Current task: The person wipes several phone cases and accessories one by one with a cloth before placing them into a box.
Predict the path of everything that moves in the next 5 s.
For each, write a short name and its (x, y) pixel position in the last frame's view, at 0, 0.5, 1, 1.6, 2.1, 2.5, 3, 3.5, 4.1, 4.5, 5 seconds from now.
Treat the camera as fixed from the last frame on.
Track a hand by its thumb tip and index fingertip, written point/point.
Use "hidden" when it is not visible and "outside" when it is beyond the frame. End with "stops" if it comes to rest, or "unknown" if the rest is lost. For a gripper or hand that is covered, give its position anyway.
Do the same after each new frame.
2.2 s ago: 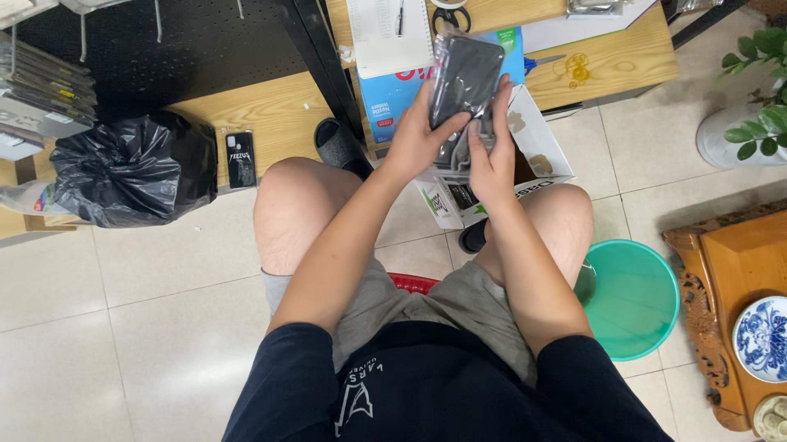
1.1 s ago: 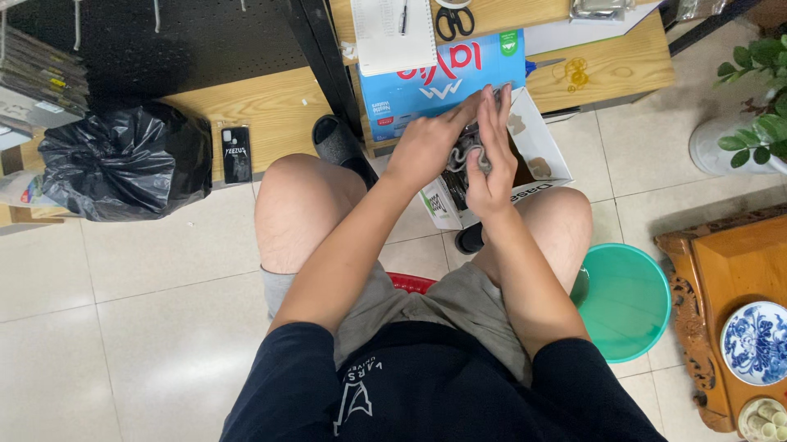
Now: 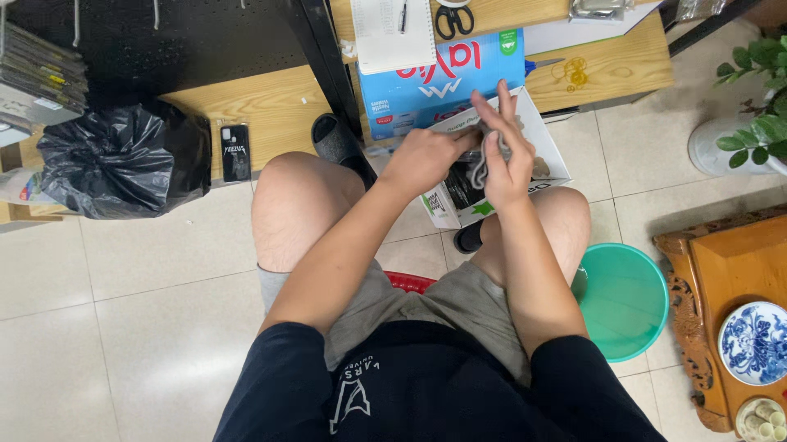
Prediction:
black phone case in plastic sleeve: (467, 138) (447, 102) (497, 126) (451, 127) (454, 125) (467, 144) (470, 151) (455, 126) (474, 156) (451, 126) (465, 153)
grey cleaning cloth: (489, 157) (512, 126) (524, 111) (449, 155) (442, 150) (488, 121) (526, 106) (446, 150) (523, 94) (439, 157) (501, 100)
left hand: (450, 151)/(480, 134) (434, 89)/(443, 82) (477, 159)/(508, 129) (446, 95)/(476, 79) (438, 97)/(465, 90) (446, 113)/(476, 106) (464, 146)/(503, 115) (433, 104)/(471, 101) (494, 138)/(519, 137) (404, 96)/(471, 97) (475, 148)/(494, 99)
right hand: (491, 133)/(476, 105) (552, 121)/(557, 93) (521, 135)/(509, 115) (447, 181)/(470, 127) (427, 187)/(425, 154) (461, 153)/(459, 122) (523, 123)/(532, 83) (434, 184)/(426, 151) (528, 109)/(541, 70) (434, 191)/(430, 152) (491, 131)/(498, 91)

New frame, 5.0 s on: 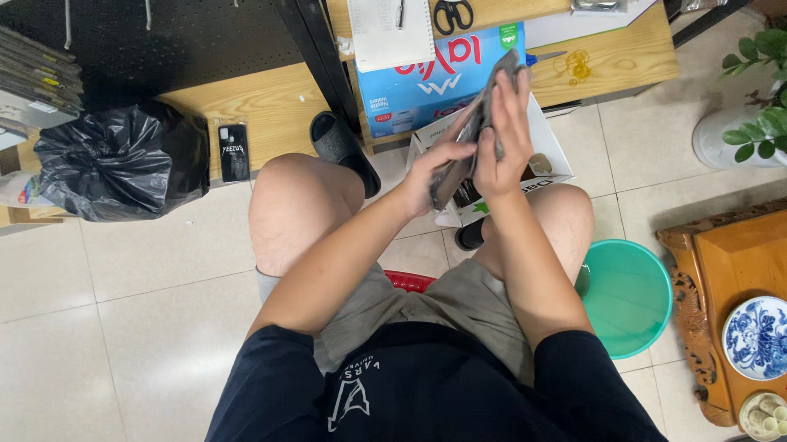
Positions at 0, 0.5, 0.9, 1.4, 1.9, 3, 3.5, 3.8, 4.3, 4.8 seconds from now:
black phone case in plastic sleeve: (462, 152) (493, 125) (488, 123) (467, 105) (497, 153) (499, 150) (463, 119) (495, 141) (456, 121) (470, 140)
grey cleaning cloth: (499, 98) (477, 119) (461, 134) (442, 152) (526, 88) (518, 86) (450, 164) (526, 89) (449, 156) (508, 94)
left hand: (472, 148)/(492, 97) (482, 130)/(473, 58) (487, 123)/(485, 88) (447, 109)/(470, 104) (494, 148)/(506, 113) (502, 158)/(506, 111) (451, 108)/(469, 68) (499, 177)/(505, 103) (444, 103)/(462, 67) (482, 132)/(495, 86)
right hand: (489, 131)/(495, 90) (534, 115)/(498, 90) (498, 135)/(498, 104) (443, 172)/(441, 132) (536, 104)/(547, 64) (524, 120)/(536, 81) (459, 172)/(462, 127) (519, 125)/(535, 80) (455, 166)/(467, 117) (491, 127)/(511, 81)

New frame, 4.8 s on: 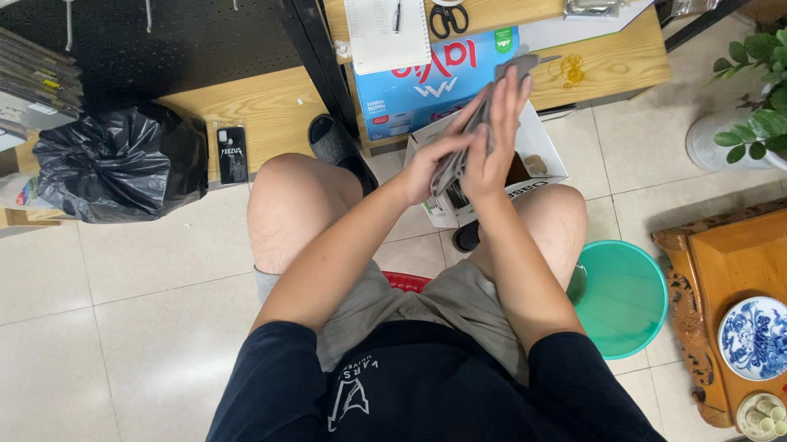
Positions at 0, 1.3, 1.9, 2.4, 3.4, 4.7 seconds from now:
black phone case in plastic sleeve: (465, 141) (483, 148) (464, 144) (449, 165) (488, 152) (533, 22)
grey cleaning cloth: (502, 96) (519, 106) (472, 132) (498, 124) (493, 101) (553, 68)
left hand: (476, 133)/(489, 88) (474, 183)/(499, 105) (451, 169)/(480, 133) (474, 135)/(475, 100) (503, 175)/(508, 117) (444, 178)/(450, 141)
right hand: (485, 128)/(504, 83) (547, 108)/(544, 77) (479, 125)/(464, 92) (516, 106)/(488, 93) (518, 120)/(515, 88) (535, 51)/(543, 43)

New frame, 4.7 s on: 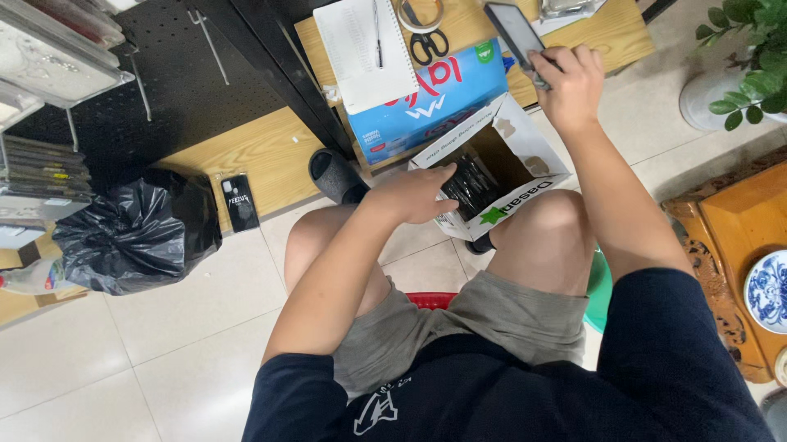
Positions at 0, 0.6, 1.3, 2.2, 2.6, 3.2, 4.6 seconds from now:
black phone case in plastic sleeve: (515, 37) (480, 13) stops
grey cleaning cloth: (542, 76) (526, 50) (592, 25) (555, 161) (479, 149) (516, 131) (500, 158)
clear HDK phone case in plastic sleeve: (566, 5) (566, 5) outside (458, 133) (464, 130) (456, 121) (474, 148)
left hand: (455, 203)/(453, 164) (466, 211)/(467, 174) (474, 209)/(476, 174) (457, 113)/(459, 57) (477, 139)/(481, 136) (436, 151)/(447, 87) (455, 165)/(476, 153)
right hand: (522, 63)/(529, 55) (494, 53)/(519, 37) (589, 24)/outside (560, 147)/(570, 127) (478, 126)/(485, 82) (527, 113)/(531, 86) (500, 137)/(479, 124)

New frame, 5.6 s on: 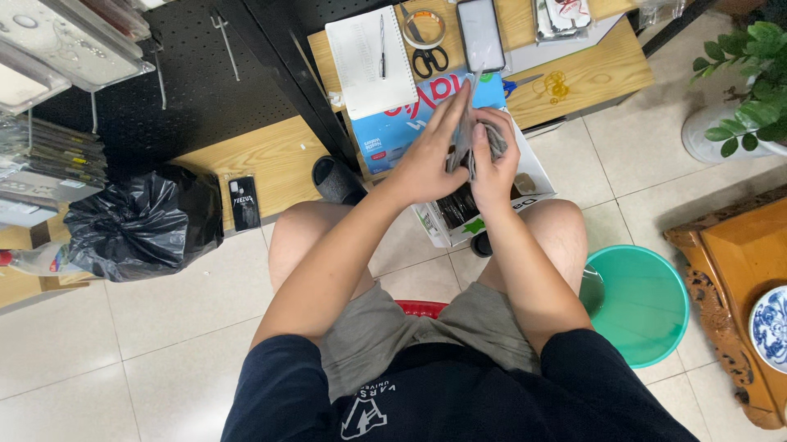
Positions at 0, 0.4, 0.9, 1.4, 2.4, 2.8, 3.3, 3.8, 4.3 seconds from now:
grey cleaning cloth: (488, 142) (465, 160) (515, 124) (466, 159) (487, 129) (506, 138) (449, 174) (511, 113) (441, 185)
clear HDK phone case in plastic sleeve: (462, 135) (457, 143) (488, 141) (457, 145) (474, 127) (486, 138) (467, 109) (485, 151) (465, 117)
left hand: (461, 163)/(468, 83) (456, 152)/(470, 89) (463, 171)/(493, 141) (459, 140)/(471, 90) (479, 144)/(466, 94) (432, 112)/(505, 133) (444, 109)/(467, 87) (470, 132)/(504, 111) (427, 109)/(471, 86)
right hand: (479, 126)/(471, 116) (460, 140)/(454, 107) (512, 111)/(505, 91) (466, 139)/(460, 108) (489, 113)/(482, 102) (501, 127)/(508, 94) (446, 166)/(440, 127) (519, 115)/(517, 76) (437, 183)/(430, 146)

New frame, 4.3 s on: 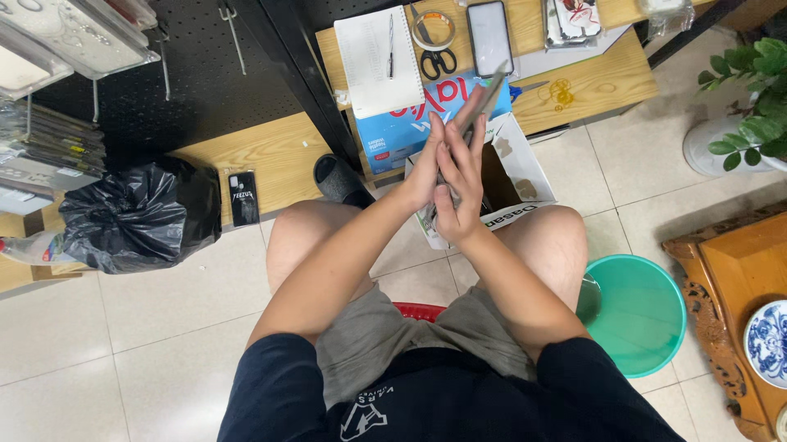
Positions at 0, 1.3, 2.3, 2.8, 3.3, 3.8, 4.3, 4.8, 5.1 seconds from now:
grey cleaning cloth: (448, 190) (510, 149) (516, 143) (494, 138) (524, 136) (463, 184) (496, 158) (532, 137) (518, 152)
clear HDK phone case in plastic sleeve: (473, 123) (485, 169) (496, 161) (474, 168) (480, 141) (484, 136) (494, 146) (505, 163) (503, 146)
left hand: (436, 113)/(481, 91) (474, 165)/(517, 131) (496, 183)/(513, 140) (500, 202)/(509, 141) (461, 169)/(495, 97) (471, 144)/(492, 102) (493, 159)/(510, 111) (492, 208)/(525, 135) (475, 188)/(512, 108)
right hand: (444, 188)/(439, 150) (511, 141)/(496, 106) (531, 145)/(518, 101) (495, 170)/(475, 133) (573, 132)/(571, 92) (479, 172)/(485, 125) (518, 166)/(531, 108) (542, 143)/(565, 99) (549, 128)/(521, 99)

